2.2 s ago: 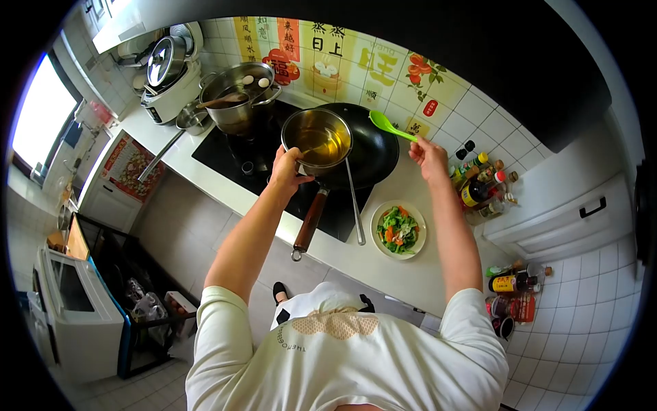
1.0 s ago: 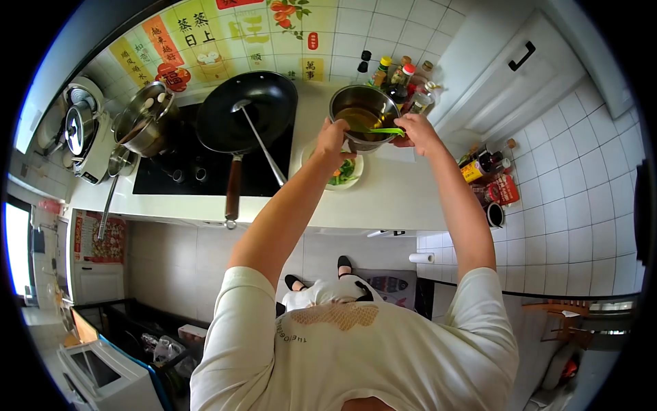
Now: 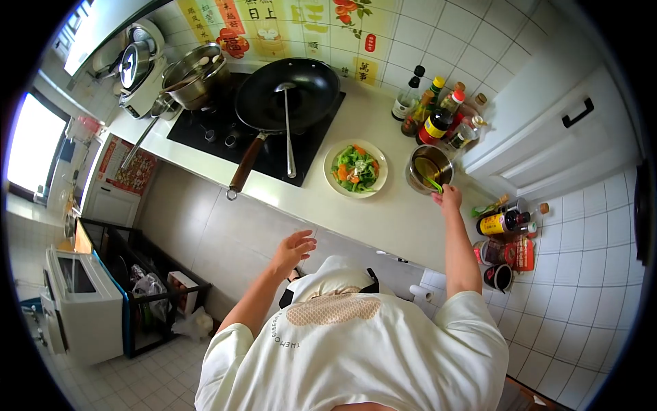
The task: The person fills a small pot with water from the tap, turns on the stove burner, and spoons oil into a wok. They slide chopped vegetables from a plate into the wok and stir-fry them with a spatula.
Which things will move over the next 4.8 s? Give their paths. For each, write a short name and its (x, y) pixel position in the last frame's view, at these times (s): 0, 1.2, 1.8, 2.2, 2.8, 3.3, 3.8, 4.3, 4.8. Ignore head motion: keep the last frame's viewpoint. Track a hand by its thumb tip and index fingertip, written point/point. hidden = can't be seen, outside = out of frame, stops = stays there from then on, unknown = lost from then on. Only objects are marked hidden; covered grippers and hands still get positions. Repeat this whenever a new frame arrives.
cream round plate: (356, 169) (362, 169) (240, 167) (217, 161) (221, 144) (215, 147) (207, 157) stops
chopped green vegetables and carrots: (356, 169) (362, 169) (236, 168) (210, 163) (216, 144) (212, 146) (204, 157) stops
chopped white garlic: (363, 170) (370, 164) (240, 154) (201, 152) (215, 121) (260, 91) (250, 102) stops
left hand: (311, 243)/(311, 232) (260, 242)/(269, 220) (200, 172)/(221, 168) (185, 173)/(199, 165) (191, 159)/(202, 152) (189, 164)/(198, 157) (182, 174)/(191, 168) stops
right hand: (443, 184)/(441, 187) (385, 191)/(391, 177) (272, 171)/(276, 155) (212, 160)/(209, 140) (219, 118)/(221, 115) (265, 94)/(268, 93) (268, 78)/(265, 75) (206, 145)/(203, 138) (213, 153)/(211, 149)

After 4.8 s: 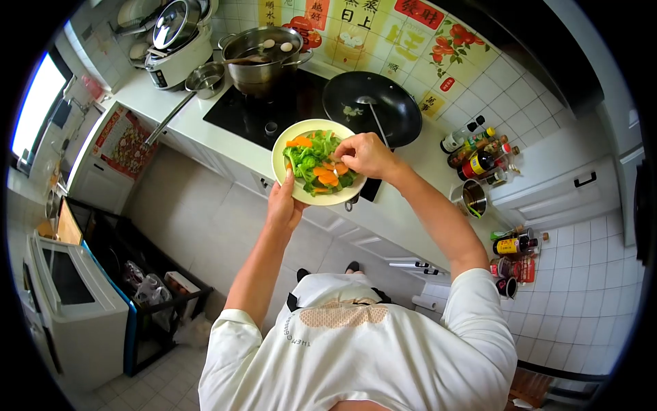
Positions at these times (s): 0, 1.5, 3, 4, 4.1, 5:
cream round plate: (319, 162) (364, 79) (376, 73) (364, 96) (359, 95) (350, 95)
chopped green vegetables and carrots: (318, 163) (374, 107) (385, 124) stops
long steel spatula ladle: (379, 125) (424, 152) (418, 133) hidden hidden (408, 133)
orange carrot slice: hidden hidden (353, 72) (357, 100) (356, 99) hidden
left hand: (289, 171)/(298, 165) (351, 74)/(343, 66) (348, 59)/(345, 57) (325, 96)/(326, 94) (319, 97)/(322, 94) (313, 97)/(315, 97)
right hand: (345, 158)/(338, 153) (429, 187)/(423, 182) (437, 171)/(433, 158) (358, 102)/(355, 95) (359, 99)/(354, 93) (377, 98)/(377, 93)

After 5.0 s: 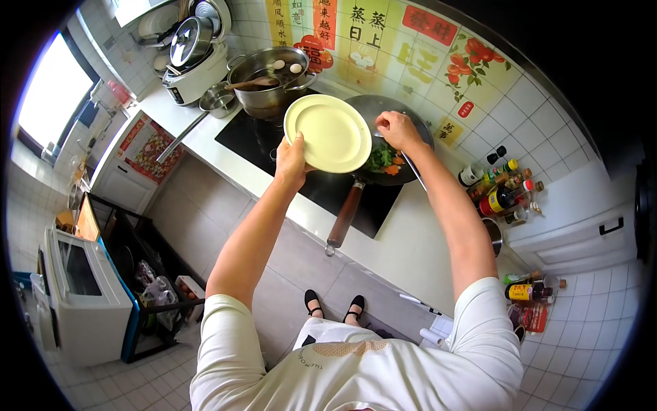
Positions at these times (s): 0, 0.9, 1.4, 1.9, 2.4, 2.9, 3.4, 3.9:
cream round plate: (327, 134) (324, 190) (357, 261) (414, 274) (413, 243) (413, 238) stops
long steel spatula ladle: (413, 169) (408, 159) (420, 182) (420, 182) (420, 182) (417, 171) (420, 172) (447, 169)
left hand: (300, 132)/(306, 129) (279, 192)/(288, 184) (314, 258)/(323, 250) (387, 268)/(391, 265) (390, 240)/(391, 238) (394, 244)/(386, 241) (331, 250)/(327, 243) (314, 216)/(316, 208)
right hand: (380, 128)/(380, 122) (395, 139)/(400, 142) (432, 183)/(437, 163) (454, 257)/(456, 250) (465, 234)/(462, 229) (439, 213)/(437, 194) (450, 206)/(446, 193) (473, 210)/(468, 196)

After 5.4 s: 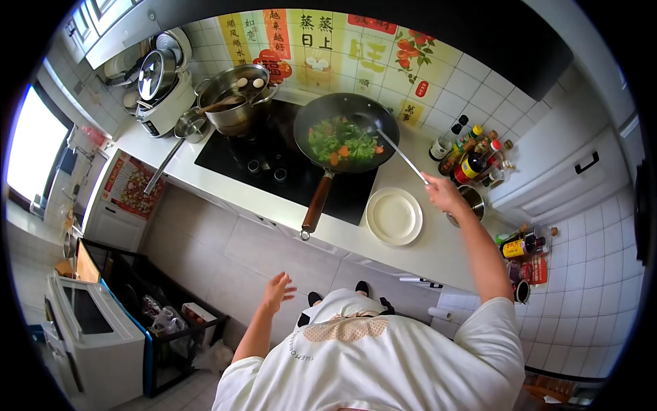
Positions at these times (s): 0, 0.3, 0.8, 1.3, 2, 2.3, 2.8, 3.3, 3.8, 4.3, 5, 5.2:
long steel spatula ladle: (401, 155) (389, 167) (399, 144) (370, 172) (378, 160) (376, 169) (399, 163) (395, 146) (376, 176) (386, 139) (424, 154) (411, 165)
left hand: (286, 274)/(284, 271) (283, 311)/(278, 310) (277, 312)/(273, 309) (279, 322)/(275, 321) (280, 325)/(278, 323) (280, 327)/(277, 324) (286, 322)/(284, 320) (286, 313)/(282, 310) (283, 327)/(279, 325) (289, 314)/(285, 310) (287, 314)/(284, 312) (288, 270)/(294, 270)
right hand: (426, 187)/(420, 174) (415, 195)/(409, 182) (420, 173)/(416, 162) (404, 203)/(395, 191) (415, 187)/(406, 176) (416, 199)/(407, 186) (431, 187)/(422, 176) (423, 174)/(416, 162) (410, 205)/(401, 193) (404, 162)/(400, 151) (470, 179)/(461, 166) (455, 184)/(446, 171)

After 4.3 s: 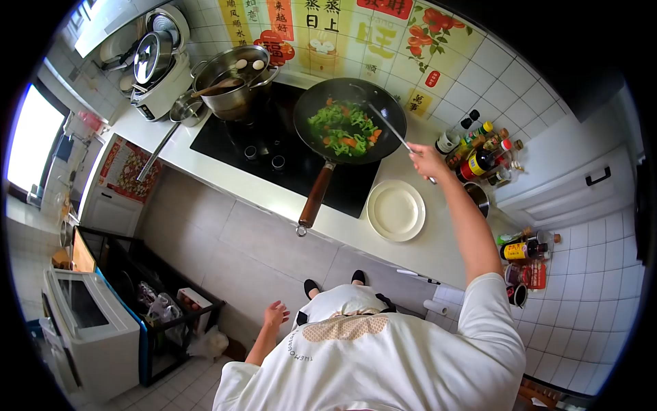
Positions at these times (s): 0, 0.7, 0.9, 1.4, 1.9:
long steel spatula ladle: (392, 129) (433, 150) (418, 160) (410, 155) (397, 169)
left hand: (284, 305)/(280, 301) (282, 305)/(279, 303) (283, 263)/(290, 262) (321, 213)/(322, 202) (303, 199)/(313, 195)
right hand: (411, 156)/(406, 144) (481, 182)/(472, 166) (464, 185)/(456, 169) (427, 184)/(424, 169) (441, 198)/(432, 183)

